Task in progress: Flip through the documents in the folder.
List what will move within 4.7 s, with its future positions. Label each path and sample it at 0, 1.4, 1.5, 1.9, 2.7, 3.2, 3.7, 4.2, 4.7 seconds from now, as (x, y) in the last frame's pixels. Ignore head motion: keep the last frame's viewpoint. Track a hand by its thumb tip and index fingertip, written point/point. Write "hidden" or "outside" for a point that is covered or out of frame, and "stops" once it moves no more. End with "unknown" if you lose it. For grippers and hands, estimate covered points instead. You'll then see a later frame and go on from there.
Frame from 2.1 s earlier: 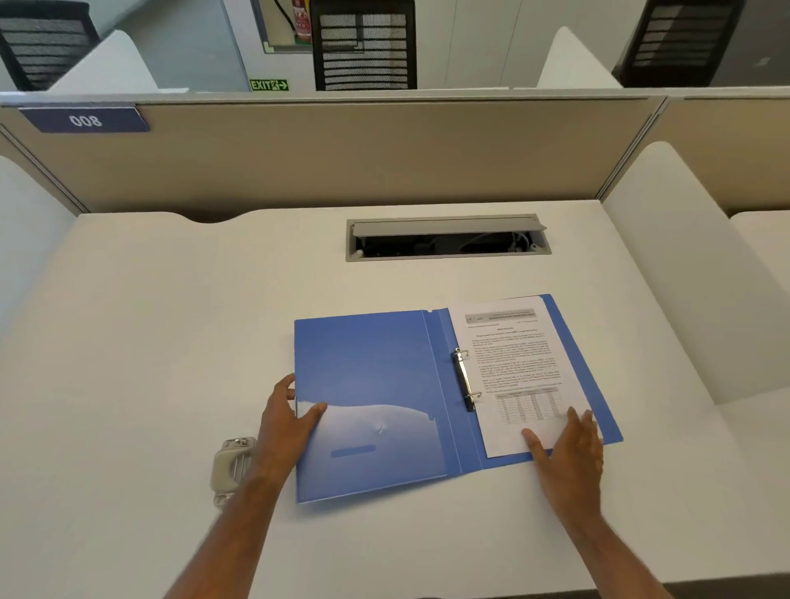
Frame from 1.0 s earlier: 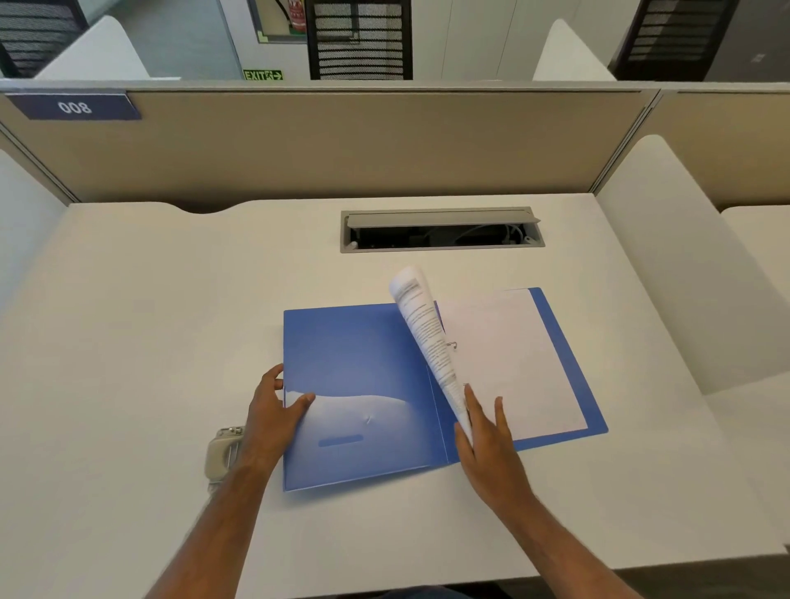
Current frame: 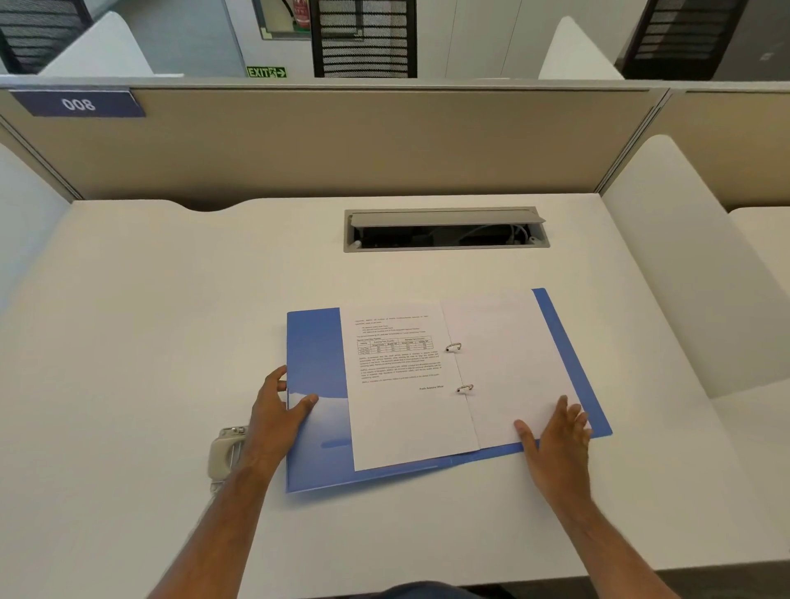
right hand: (520, 424)/(566, 403) (571, 396)/(576, 396) (572, 393)/(573, 397) (562, 387)/(569, 389) (453, 391)/(453, 372) (389, 425)/(384, 404) (500, 418)/(529, 391) (522, 422)/(566, 399) (476, 405)/(497, 370)

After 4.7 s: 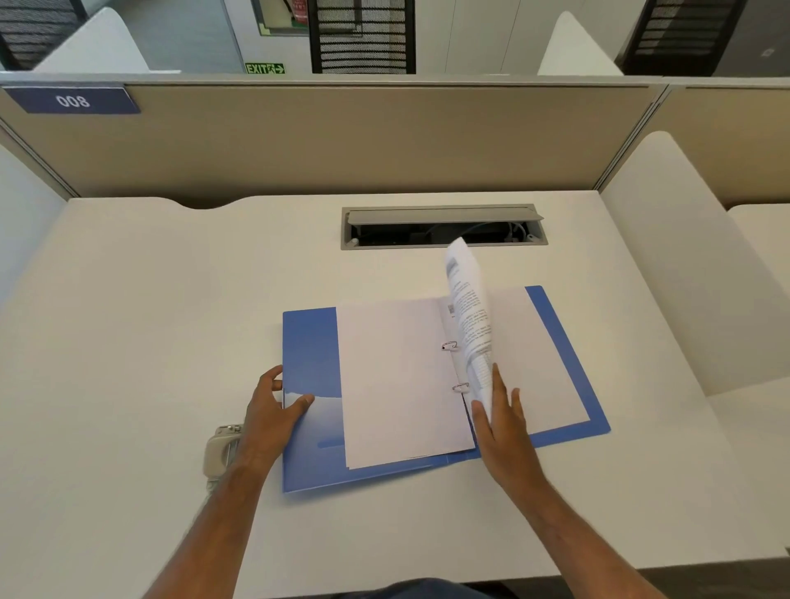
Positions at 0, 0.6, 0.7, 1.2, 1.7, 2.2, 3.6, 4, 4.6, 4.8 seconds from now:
blue ring binder folder: (437, 385) (436, 385) (436, 385) (436, 386) (438, 386) (436, 386) (427, 384) (427, 384) (420, 385) (420, 384)
stack of white printed pages: (462, 366) (453, 372) (455, 372) (457, 372) (442, 372) (400, 378) (385, 382) (386, 383) (394, 373) (413, 360)
left hand: (310, 393)/(284, 369) (311, 391)/(283, 367) (311, 391)/(283, 367) (311, 392)/(284, 368) (311, 392)/(283, 368) (307, 391)/(280, 365) (364, 411)/(322, 400) (371, 409)/(335, 402) (381, 380)/(355, 368) (419, 366)/(394, 350)
right hand: (472, 403)/(494, 368) (450, 421)/(465, 385) (473, 415)/(494, 388) (525, 424)/(570, 403) (491, 411)/(512, 382) (424, 433)/(444, 391) (453, 450)/(452, 410) (454, 453)/(453, 409) (462, 438)/(458, 411) (466, 442)/(457, 411)

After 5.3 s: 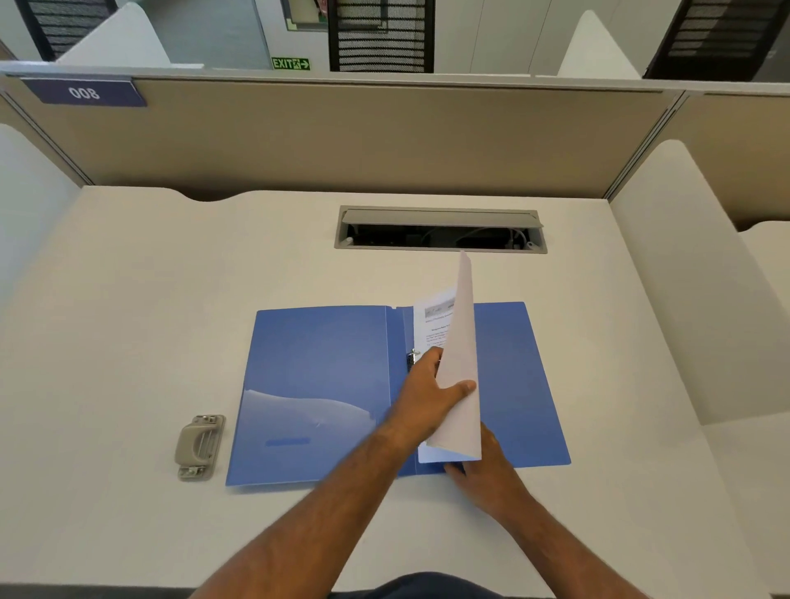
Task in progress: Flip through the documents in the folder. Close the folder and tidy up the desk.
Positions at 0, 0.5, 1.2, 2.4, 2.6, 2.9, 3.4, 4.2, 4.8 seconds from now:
stack of white printed pages: (452, 368) (452, 365) (478, 368) (474, 373) stops
left hand: (472, 376)/(453, 353) (467, 372)/(460, 359) (502, 416)/(503, 394) (422, 411)/(410, 338) (431, 409)/(416, 340) (441, 410)/(421, 340) (434, 408)/(414, 348) (434, 400)/(417, 351) (418, 404)/(398, 350)
right hand: (438, 465)/(454, 419) (515, 399)/(507, 378) (455, 365)/(444, 353) (444, 409)/(436, 388) (443, 410)/(435, 389) (442, 409)/(435, 389) (446, 423)/(430, 386) (451, 412)/(429, 373) (452, 414)/(429, 370)

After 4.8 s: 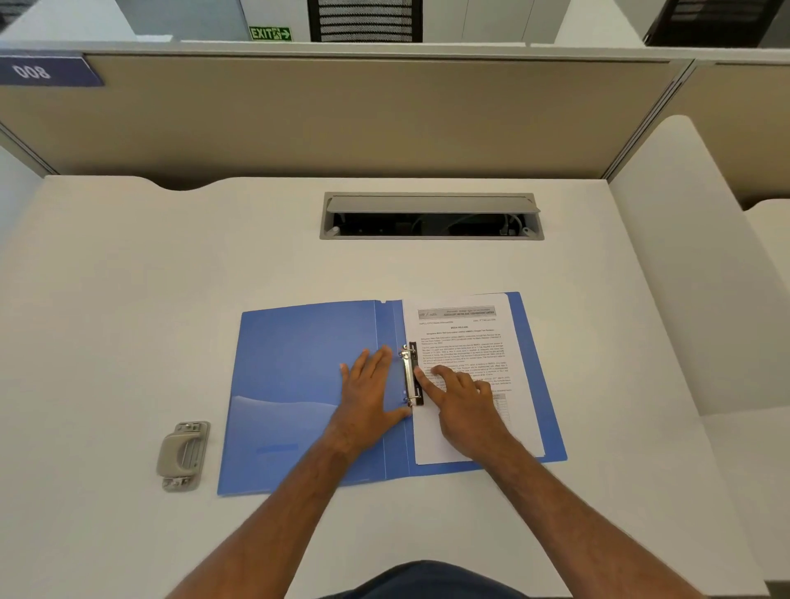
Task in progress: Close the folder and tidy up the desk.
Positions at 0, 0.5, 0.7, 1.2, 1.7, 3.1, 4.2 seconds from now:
blue ring binder folder: (391, 390) (391, 390) (390, 391) (384, 385) (375, 385) (404, 392) (396, 399)
left hand: (410, 404)/(388, 348) (261, 382)/(226, 369) (256, 375)/(219, 366) (236, 354)/(210, 337) (268, 315)/(270, 284) (355, 413)/(333, 392) (357, 403)/(332, 354)
right hand: (446, 412)/(422, 368) (440, 409)/(427, 372) (447, 411)/(435, 375) (506, 408)/(530, 380) (481, 408)/(506, 376) (465, 411)/(475, 389) (418, 414)/(446, 362)

